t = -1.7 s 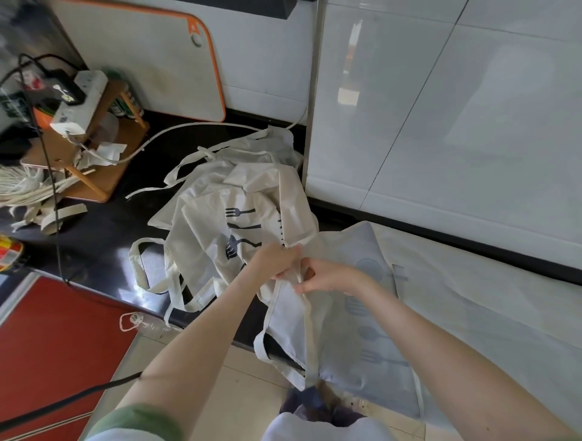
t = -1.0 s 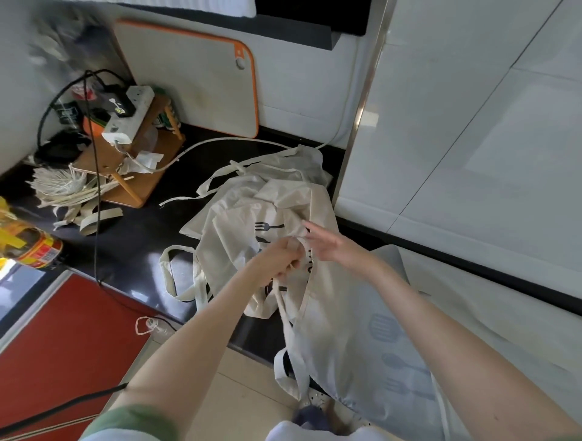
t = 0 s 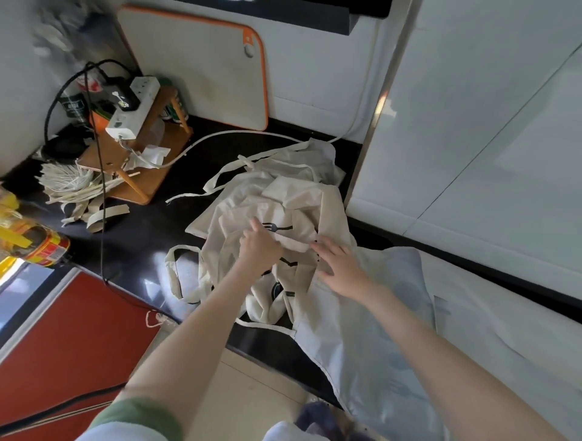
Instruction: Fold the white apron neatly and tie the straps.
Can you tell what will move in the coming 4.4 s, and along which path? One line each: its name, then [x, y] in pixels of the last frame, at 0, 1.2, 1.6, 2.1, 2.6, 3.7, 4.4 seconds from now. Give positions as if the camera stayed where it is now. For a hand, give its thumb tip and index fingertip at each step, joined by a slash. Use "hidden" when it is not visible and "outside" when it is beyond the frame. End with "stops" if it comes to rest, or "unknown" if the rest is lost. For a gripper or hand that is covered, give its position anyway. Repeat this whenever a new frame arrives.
white apron with frying pan print: [418, 350] [457, 374] [453, 380] [458, 385] [459, 377] [455, 375] [471, 400]
left hand: [273, 243]/[255, 224] [439, 272]/[436, 285] [426, 312]/[404, 268] [485, 347]/[483, 312] [486, 343]/[482, 310] [433, 338]/[427, 316] outside
right hand: [320, 268]/[310, 238] outside outside outside outside [449, 372]/[468, 358] outside/[467, 437]

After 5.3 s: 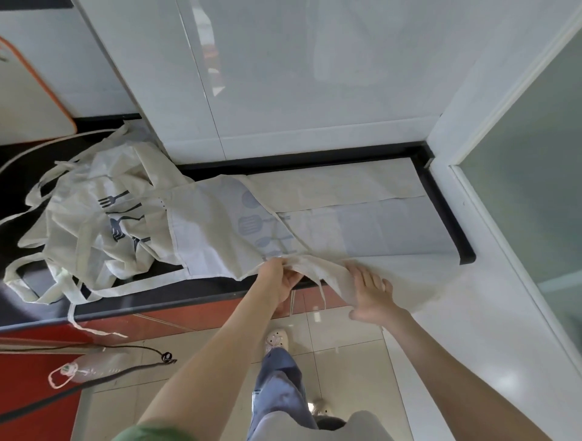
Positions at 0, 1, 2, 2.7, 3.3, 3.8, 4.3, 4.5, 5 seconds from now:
white apron with frying pan print: [309, 232] [299, 220] [297, 216] [299, 216] [298, 225] [303, 216] [305, 221] [300, 221] [298, 221]
left hand: [287, 263]/[295, 258] [272, 222]/[273, 219] [253, 245]/[250, 253] [286, 229]/[297, 205] [310, 240]/[323, 205] [305, 210]/[301, 188] [269, 221]/[268, 199] [265, 224]/[268, 197] [270, 229]/[269, 197]
right hand: [349, 310]/[352, 264] [354, 205]/[367, 189] [286, 248]/[291, 216] [303, 232]/[295, 226] [397, 222]/[402, 225] [376, 206]/[379, 201] [292, 236]/[286, 216] [303, 218]/[295, 209] [323, 203]/[335, 194]

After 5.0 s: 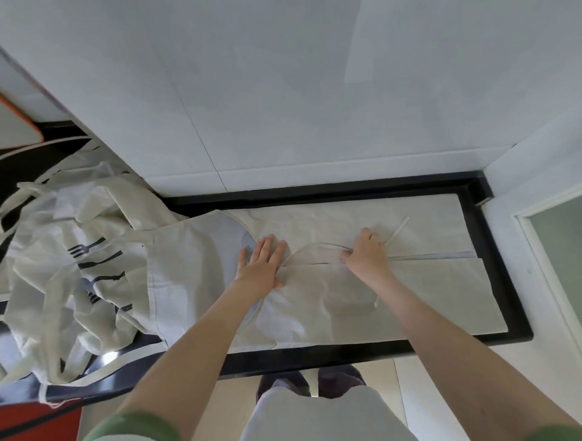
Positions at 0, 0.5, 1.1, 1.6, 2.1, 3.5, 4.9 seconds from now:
white apron with frying pan print: [314, 273] [317, 274] [315, 275] [318, 275] [314, 275] [333, 269] [347, 276]
left hand: [279, 281]/[280, 239] [281, 282]/[278, 238] [288, 294]/[279, 241] [286, 296]/[279, 242] [286, 296]/[278, 241] [245, 262]/[234, 237] [258, 284]/[266, 272]
right hand: [345, 251]/[362, 238] [371, 266]/[364, 255] [370, 245]/[377, 254] [356, 273]/[373, 273] [344, 207]/[348, 219] [306, 268]/[293, 241] [256, 261]/[255, 256]

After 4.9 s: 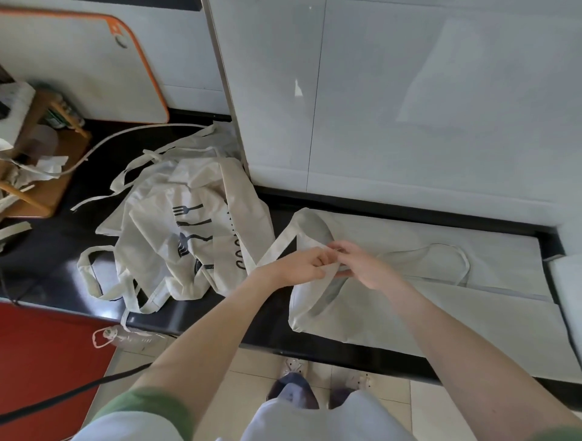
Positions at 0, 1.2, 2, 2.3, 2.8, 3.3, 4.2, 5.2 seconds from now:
left hand: [327, 272]/[333, 264] [292, 262]/[290, 282] [304, 280]/[310, 281] [292, 324]/[290, 315] [308, 294]/[320, 289] [305, 339]/[317, 275] [332, 339]/[319, 339] [313, 291]/[311, 261]
right hand: [324, 254]/[322, 251] [318, 280]/[320, 293] [327, 278]/[319, 272] [330, 289]/[326, 283] [317, 327]/[314, 300] [341, 321]/[327, 311] [356, 344]/[360, 348] [327, 341]/[317, 320]

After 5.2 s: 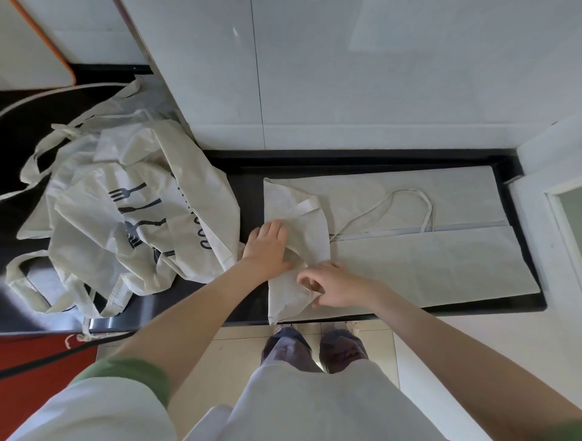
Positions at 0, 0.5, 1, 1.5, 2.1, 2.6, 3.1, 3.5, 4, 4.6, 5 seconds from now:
white apron with frying pan print: [387, 241] [388, 242] [389, 240] [387, 243] [388, 241] [388, 241] [390, 238] [389, 242] [391, 238] [390, 204] [383, 213]
left hand: [290, 255]/[283, 225] [271, 237]/[266, 242] [340, 212]/[332, 215] [318, 273]/[317, 219] [309, 237]/[296, 213] [332, 250]/[332, 195] [328, 256]/[332, 197] [346, 229]/[332, 194] [317, 181]/[322, 176] [311, 172]/[328, 159] [304, 190]/[324, 178]
right hand: [312, 302]/[299, 283] [314, 282]/[311, 246] [365, 233]/[356, 237] [374, 237]/[407, 218] [329, 282]/[318, 260] [371, 243]/[359, 228] [422, 195]/[422, 175] [449, 206]/[460, 183] [366, 200]/[365, 162] [408, 165]/[410, 151] [377, 196]/[374, 181]

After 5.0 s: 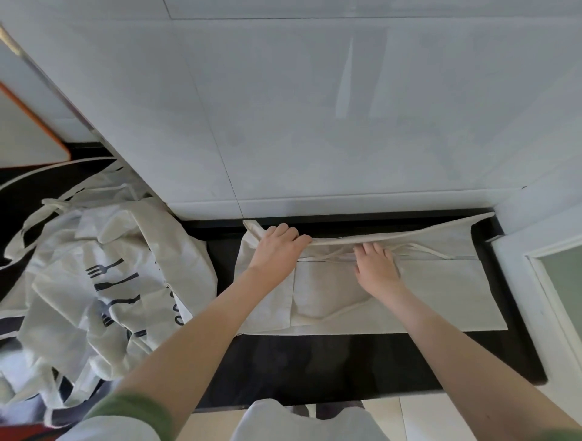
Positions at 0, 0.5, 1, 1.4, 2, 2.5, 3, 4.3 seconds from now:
white apron with frying pan print: [362, 280] [361, 288] [358, 295] [358, 301] [356, 305] [362, 302] [359, 303] [373, 294]
left hand: [281, 260]/[300, 247] [295, 248]/[310, 239] [282, 285]/[296, 278] [257, 320]/[273, 284] [340, 325]/[348, 290] [383, 299]/[367, 267] [388, 313]/[391, 285] [254, 288]/[233, 282]
right hand: [357, 261]/[354, 244] [335, 302]/[338, 307] [401, 278]/[392, 280] [403, 317]/[404, 317] [420, 333]/[442, 331] [405, 296]/[407, 271] [455, 305]/[462, 286] [316, 295]/[307, 266]

